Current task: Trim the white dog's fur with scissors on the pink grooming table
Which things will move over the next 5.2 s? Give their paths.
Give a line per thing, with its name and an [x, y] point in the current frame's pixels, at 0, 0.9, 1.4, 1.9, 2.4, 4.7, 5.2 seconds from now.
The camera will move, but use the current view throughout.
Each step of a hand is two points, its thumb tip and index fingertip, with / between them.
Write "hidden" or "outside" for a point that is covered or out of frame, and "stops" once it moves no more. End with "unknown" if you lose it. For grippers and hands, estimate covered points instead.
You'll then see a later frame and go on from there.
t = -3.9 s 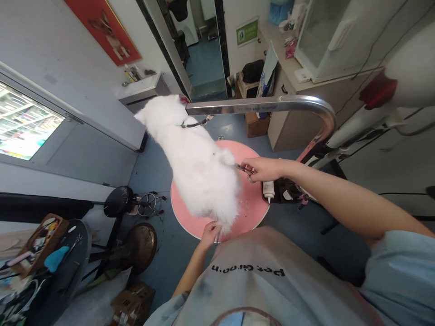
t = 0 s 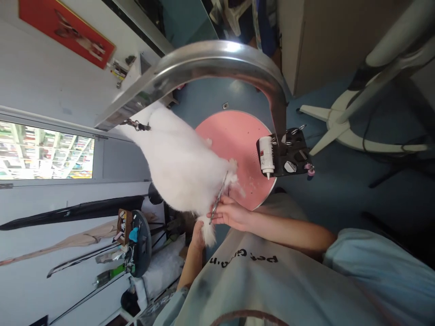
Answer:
metal grooming scissors: [218, 197] [229, 170] [220, 161] [235, 168] [232, 171] [221, 165] [218, 164]
left hand: [205, 218]/[207, 218] [214, 219]/[215, 219] unknown
right hand: [211, 211]/[214, 204] [239, 183]/[236, 181] [236, 180]/[231, 174] [242, 182]/[240, 175] [235, 183]/[232, 177] [232, 169]/[227, 170] [230, 174]/[224, 170]

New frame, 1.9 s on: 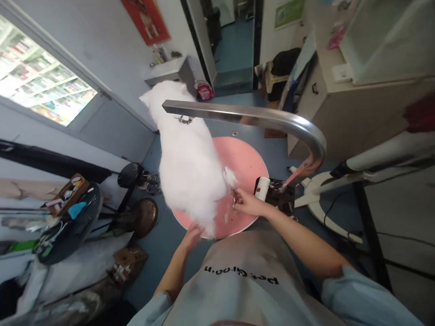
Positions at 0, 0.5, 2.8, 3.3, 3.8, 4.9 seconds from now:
metal grooming scissors: [232, 190] [228, 192] [220, 182] [219, 180] [215, 180] [214, 170]
left hand: [202, 228]/[204, 219] [221, 230]/[216, 230] unknown
right hand: [232, 205]/[233, 198] [226, 203]/[226, 197] [228, 190]/[223, 188] [226, 194]/[222, 188] [225, 188]/[218, 185] [220, 176]/[214, 172]

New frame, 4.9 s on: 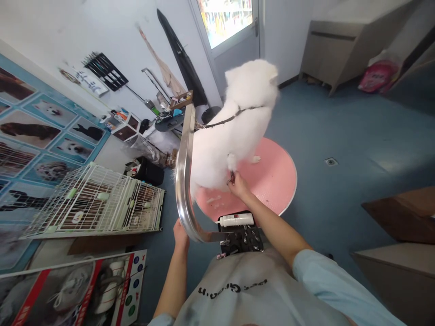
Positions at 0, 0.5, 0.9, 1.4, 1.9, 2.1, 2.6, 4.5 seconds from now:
metal grooming scissors: [231, 171] [227, 170] [223, 186] [217, 178] [219, 181] [220, 173] [228, 164] hidden
right hand: [228, 179]/[230, 173] [225, 181]/[227, 175] [221, 190]/[221, 184] [218, 191]/[220, 186] [219, 187]/[220, 181] [222, 184]/[221, 178] [231, 175]/[231, 169] unknown

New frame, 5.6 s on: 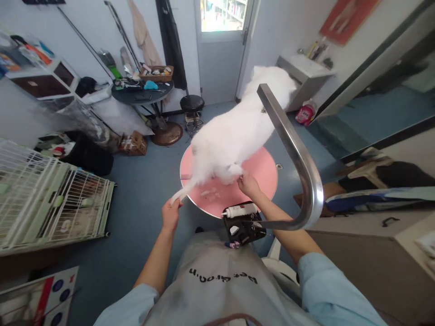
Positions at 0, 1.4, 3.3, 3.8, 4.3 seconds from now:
metal grooming scissors: [240, 175] hidden [220, 176] [225, 177] [227, 180]
left hand: [179, 199]/[180, 200] [179, 178]/[178, 180] [170, 165]/[167, 167] [172, 167]/[170, 170] [174, 167]/[171, 170]
right hand: [239, 180]/[240, 176] [281, 247]/[280, 247] [214, 185]/[218, 181] [214, 186]/[219, 181] [219, 187]/[222, 182]

